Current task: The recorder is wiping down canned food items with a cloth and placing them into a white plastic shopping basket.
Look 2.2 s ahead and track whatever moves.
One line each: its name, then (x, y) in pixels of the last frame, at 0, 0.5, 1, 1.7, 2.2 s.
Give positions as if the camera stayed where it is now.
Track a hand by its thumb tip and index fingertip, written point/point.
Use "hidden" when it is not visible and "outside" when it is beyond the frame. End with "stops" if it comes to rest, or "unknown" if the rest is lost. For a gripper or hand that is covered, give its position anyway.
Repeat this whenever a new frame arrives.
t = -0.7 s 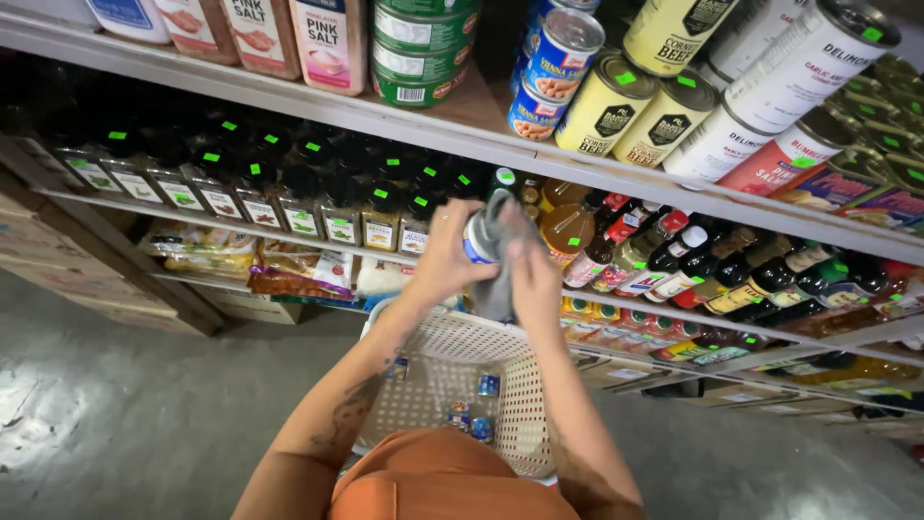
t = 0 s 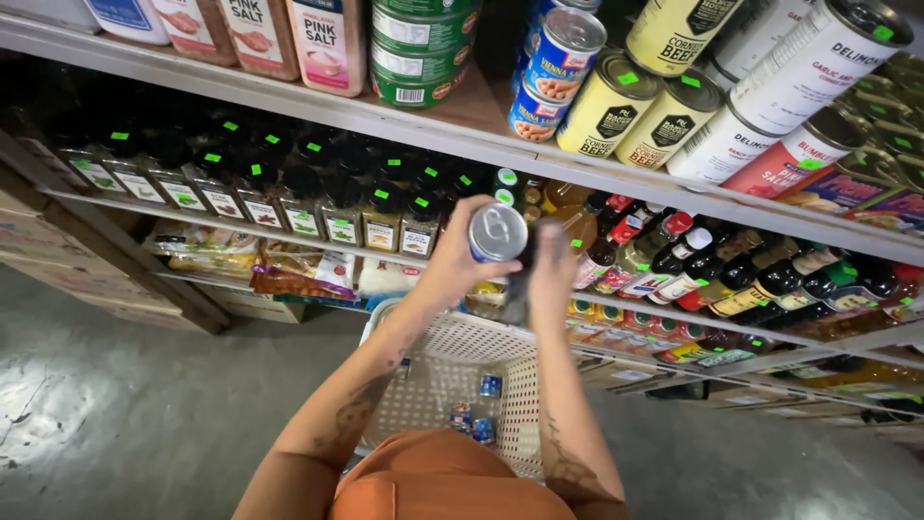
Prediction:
small blue can with silver pull-tab lid: (495, 237) (487, 241) (478, 228) (485, 227) (489, 212)
gray cloth: (520, 280) (505, 227) (523, 270) (487, 304) (535, 261)
left hand: (519, 271)/(494, 202) (501, 267)/(492, 205) (501, 248)/(476, 194) (504, 253)/(477, 192) (502, 227)/(487, 183)
right hand: (550, 230)/(540, 229) (498, 243)/(501, 223) (538, 247)/(530, 241) (522, 248)/(505, 236) (559, 240)/(551, 212)

